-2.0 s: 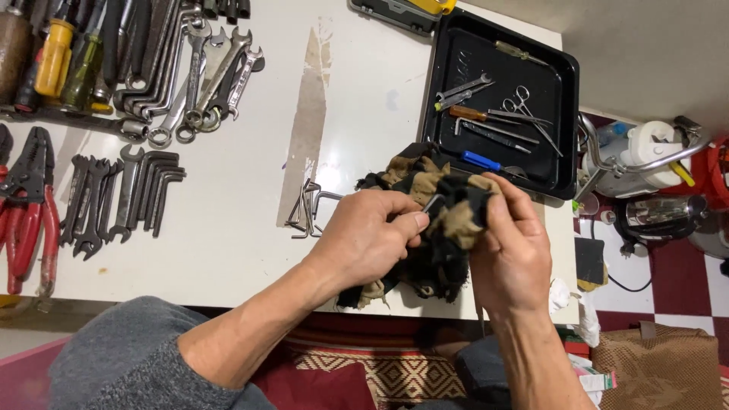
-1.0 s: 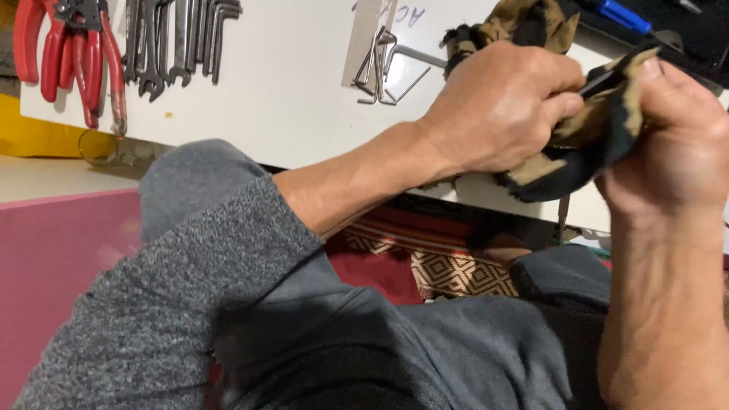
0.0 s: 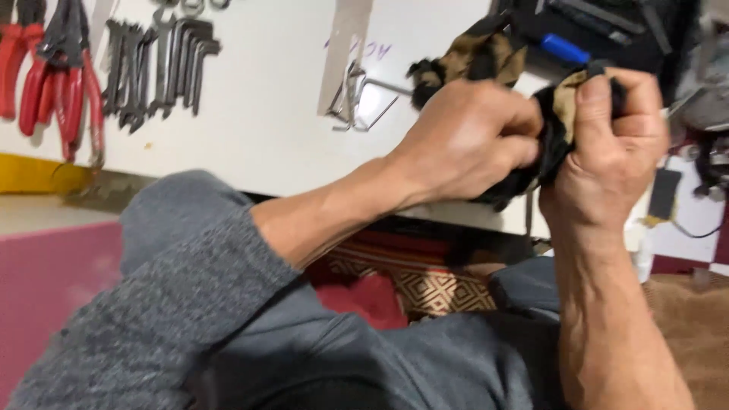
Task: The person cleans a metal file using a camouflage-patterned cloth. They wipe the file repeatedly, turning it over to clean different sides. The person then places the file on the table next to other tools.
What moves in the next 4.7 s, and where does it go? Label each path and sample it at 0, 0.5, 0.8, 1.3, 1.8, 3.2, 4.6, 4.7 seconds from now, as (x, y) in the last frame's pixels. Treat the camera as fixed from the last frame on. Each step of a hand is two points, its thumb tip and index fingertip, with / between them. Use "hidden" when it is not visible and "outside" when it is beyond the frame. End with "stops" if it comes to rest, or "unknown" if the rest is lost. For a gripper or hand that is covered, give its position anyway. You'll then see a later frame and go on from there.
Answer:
camouflage cloth: (560, 120) (557, 133) (566, 129) (563, 149) (549, 149) (550, 141) (520, 168) (519, 168)
left hand: (532, 150)/(527, 153) (541, 151)/(547, 154) (523, 124)/(525, 120) (550, 129)/(553, 125) (544, 128)/(548, 127) (542, 122)/(550, 115) (538, 114)/(543, 103) (534, 116)/(538, 113)
right hand: (597, 79)/(599, 83) (592, 84)/(589, 71) (650, 81)/(614, 73) (609, 93)/(579, 130) (590, 99)/(572, 122) (587, 97)/(575, 110) (541, 121)/(546, 108) (544, 126)/(549, 112)

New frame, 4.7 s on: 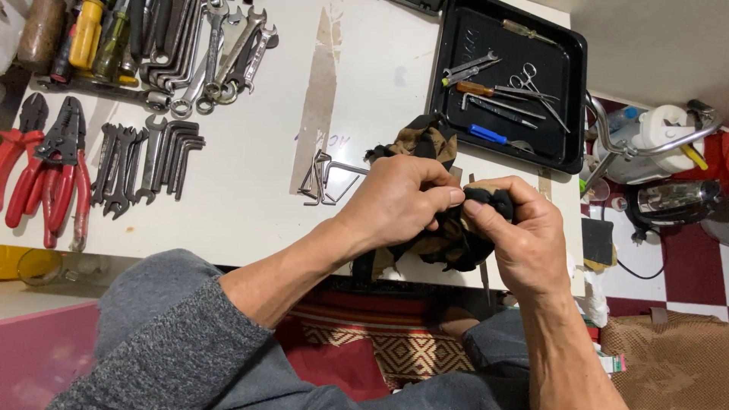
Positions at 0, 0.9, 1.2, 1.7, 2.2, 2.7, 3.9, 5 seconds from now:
camouflage cloth: (456, 233) (458, 225) (458, 228) (459, 235) (457, 236) (441, 225) (447, 236) (449, 234)
dark metal hex key: hidden hidden hidden (456, 191) (451, 192) (442, 192) (442, 184) (438, 178)
left hand: (457, 195)/(462, 191) (453, 195)/(456, 205) (452, 192)/(452, 201) (449, 184)/(449, 204) (443, 189)/(434, 204) (435, 198)/(434, 217) (422, 173)/(428, 182) (428, 174)/(430, 181)
right hand: (468, 201)/(470, 190) (467, 200)/(464, 192) (470, 201)/(469, 204) (475, 210)/(470, 211) (457, 209)/(455, 210) (452, 206)/(448, 195) (474, 201)/(470, 194) (493, 177)/(487, 170)

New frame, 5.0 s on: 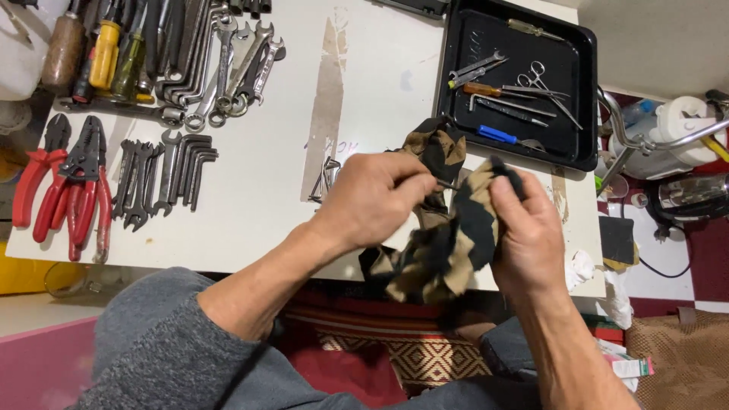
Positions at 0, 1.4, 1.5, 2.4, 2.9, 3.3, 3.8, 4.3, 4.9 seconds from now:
camouflage cloth: (456, 239) (461, 215) (468, 209) (449, 227) (453, 243) (454, 230) (444, 243) (474, 201) (489, 215)
left hand: (431, 180)/(434, 186) (443, 188)/(445, 193) (433, 185)/(438, 193) (427, 178)/(440, 183) (428, 185)/(439, 191) (436, 171)/(444, 177) (468, 182)/(467, 162) (456, 201)/(471, 207) (462, 212)/(451, 229)
right hand: (498, 181)/(492, 173) (490, 171)/(492, 145) (526, 159)/(529, 137) (474, 187)/(471, 172) (493, 187)/(479, 184) (509, 175)/(488, 171) (475, 190)/(459, 184) (509, 180)/(509, 152) (506, 186)/(514, 177)

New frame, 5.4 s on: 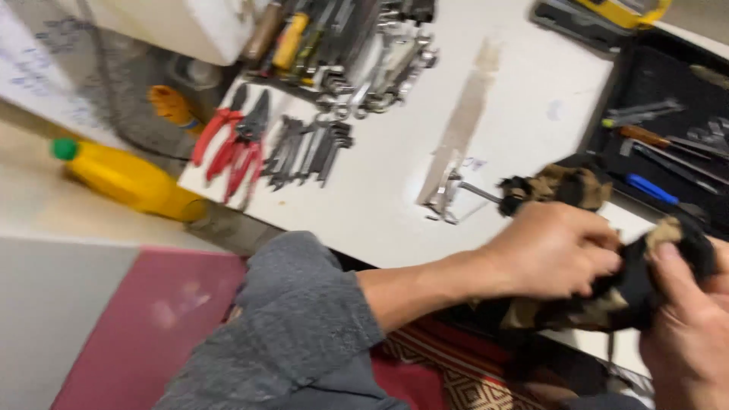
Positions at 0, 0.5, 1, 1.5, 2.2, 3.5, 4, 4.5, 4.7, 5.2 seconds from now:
camouflage cloth: (632, 279) (627, 248) (616, 282) (625, 260) (616, 277) (621, 262) (615, 257) (508, 266) (536, 264) (557, 243)
dark metal hex key: hidden (621, 237) (623, 253) (617, 251) (607, 248) (597, 244) (593, 237) (536, 219) (529, 213) (541, 213)
left hand: (613, 260)/(616, 271) (621, 254)/(612, 236) (616, 257)/(631, 253) (623, 263)/(597, 274) (606, 258)/(579, 267) (588, 261)/(588, 261) (587, 252)/(593, 253) (532, 230)/(527, 224) (522, 227)/(519, 223) (535, 224)/(535, 244)
right hand: (663, 246)/(673, 239) (699, 254)/(698, 209) (662, 244)/(660, 225) (660, 244)/(682, 231) (653, 241)/(653, 216) (696, 227)/(695, 218) (684, 224)/(696, 213) (516, 295)/(520, 261) (565, 278)/(576, 237) (588, 257)/(597, 223)

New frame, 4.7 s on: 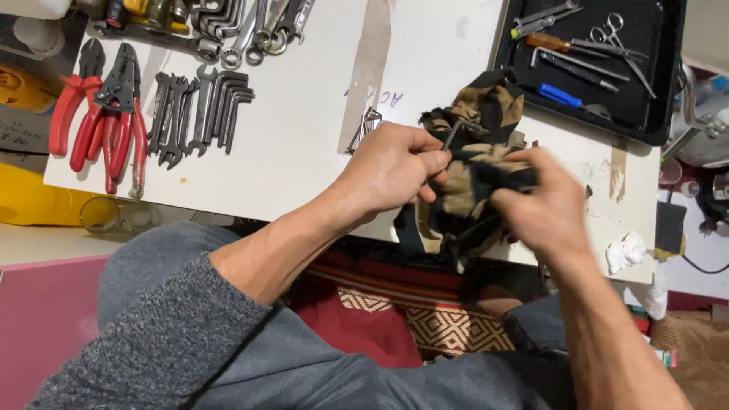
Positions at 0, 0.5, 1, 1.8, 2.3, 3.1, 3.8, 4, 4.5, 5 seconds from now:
camouflage cloth: (467, 191) (481, 166) (547, 146) (516, 190) (545, 181) (569, 163) (531, 157) (564, 167) (555, 164) (557, 173)
dark metal hex key: (449, 139) (458, 136) (482, 139) (513, 139) (516, 143) (522, 151) (532, 169) (535, 174) hidden hidden
left hand: (443, 155)/(442, 152) (454, 149)/(457, 170) (479, 156)/(479, 159) (507, 153)/(508, 148) (512, 180)/(518, 196) (509, 172)/(508, 184) (504, 189)/(517, 192) (521, 184)/(531, 179) (516, 188)/(535, 184) (516, 198)/(502, 206)
right hand: (495, 199)/(500, 157) (511, 173)/(514, 138) (629, 132)/(631, 99) (527, 188)/(534, 157) (558, 164)/(561, 154) (595, 172)/(610, 145) (563, 163)/(571, 144) (582, 132)/(585, 143) (571, 161)/(591, 148) (571, 168)/(590, 160)

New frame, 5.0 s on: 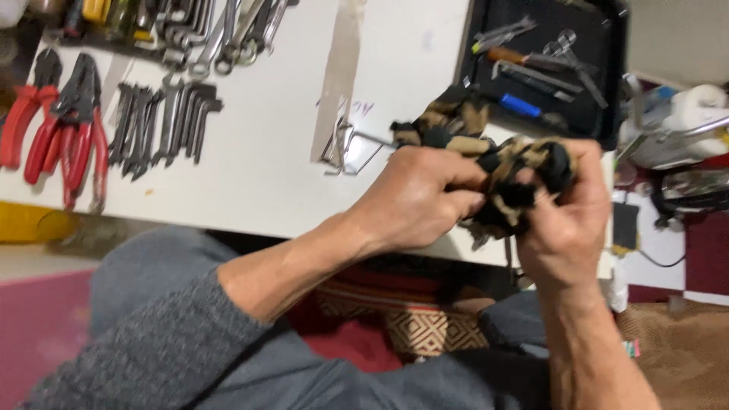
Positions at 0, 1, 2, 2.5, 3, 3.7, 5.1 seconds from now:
camouflage cloth: (513, 177) (533, 159) (506, 172) (455, 196) (500, 163) (491, 193) (458, 212)
dark metal hex key: hidden (502, 157) (472, 135) (471, 107) (473, 131) (489, 162) (472, 156)
left hand: (477, 200)/(464, 208) (496, 174)/(498, 190) (471, 153)/(483, 152) (472, 122)/(477, 120) (462, 145)/(468, 150) (478, 155)/(485, 144) (464, 164)/(467, 169)
right hand: (524, 171)/(542, 163) (554, 156)/(560, 132) (552, 200)/(529, 145) (474, 188)/(481, 160) (558, 156)/(562, 142) (543, 151)/(524, 136) (477, 173)/(470, 170)

